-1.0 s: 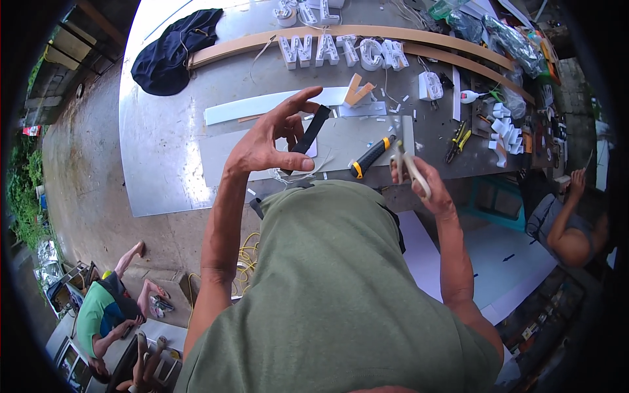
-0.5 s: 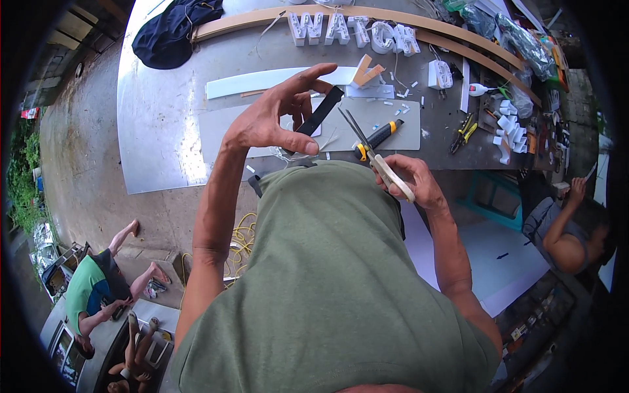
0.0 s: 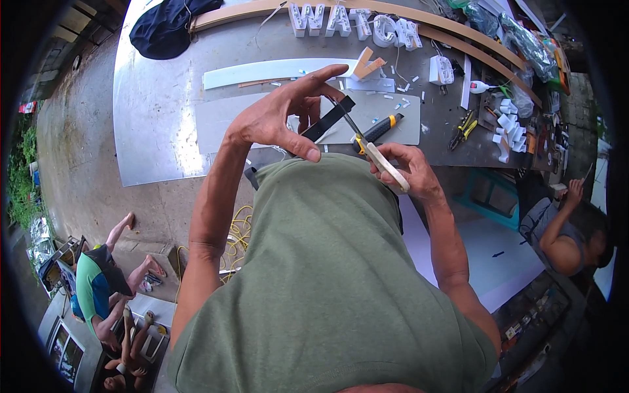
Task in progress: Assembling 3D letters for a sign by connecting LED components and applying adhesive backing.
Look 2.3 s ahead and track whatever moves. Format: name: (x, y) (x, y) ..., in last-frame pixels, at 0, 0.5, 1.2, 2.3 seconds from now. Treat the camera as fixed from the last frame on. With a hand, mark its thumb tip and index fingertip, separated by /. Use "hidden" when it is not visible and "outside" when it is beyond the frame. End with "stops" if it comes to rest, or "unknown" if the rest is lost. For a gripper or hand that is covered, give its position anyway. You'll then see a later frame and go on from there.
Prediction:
scissors with cream handles: (371, 150) (370, 149) (369, 149) (422, 131)
left hand: (320, 161)/(339, 69) (321, 163)/(339, 69) (320, 161)/(339, 70) (369, 136)/(385, 90)
right hand: (379, 179)/(372, 159) (376, 177)/(371, 156) (376, 175)/(370, 154) (421, 136)/(433, 129)

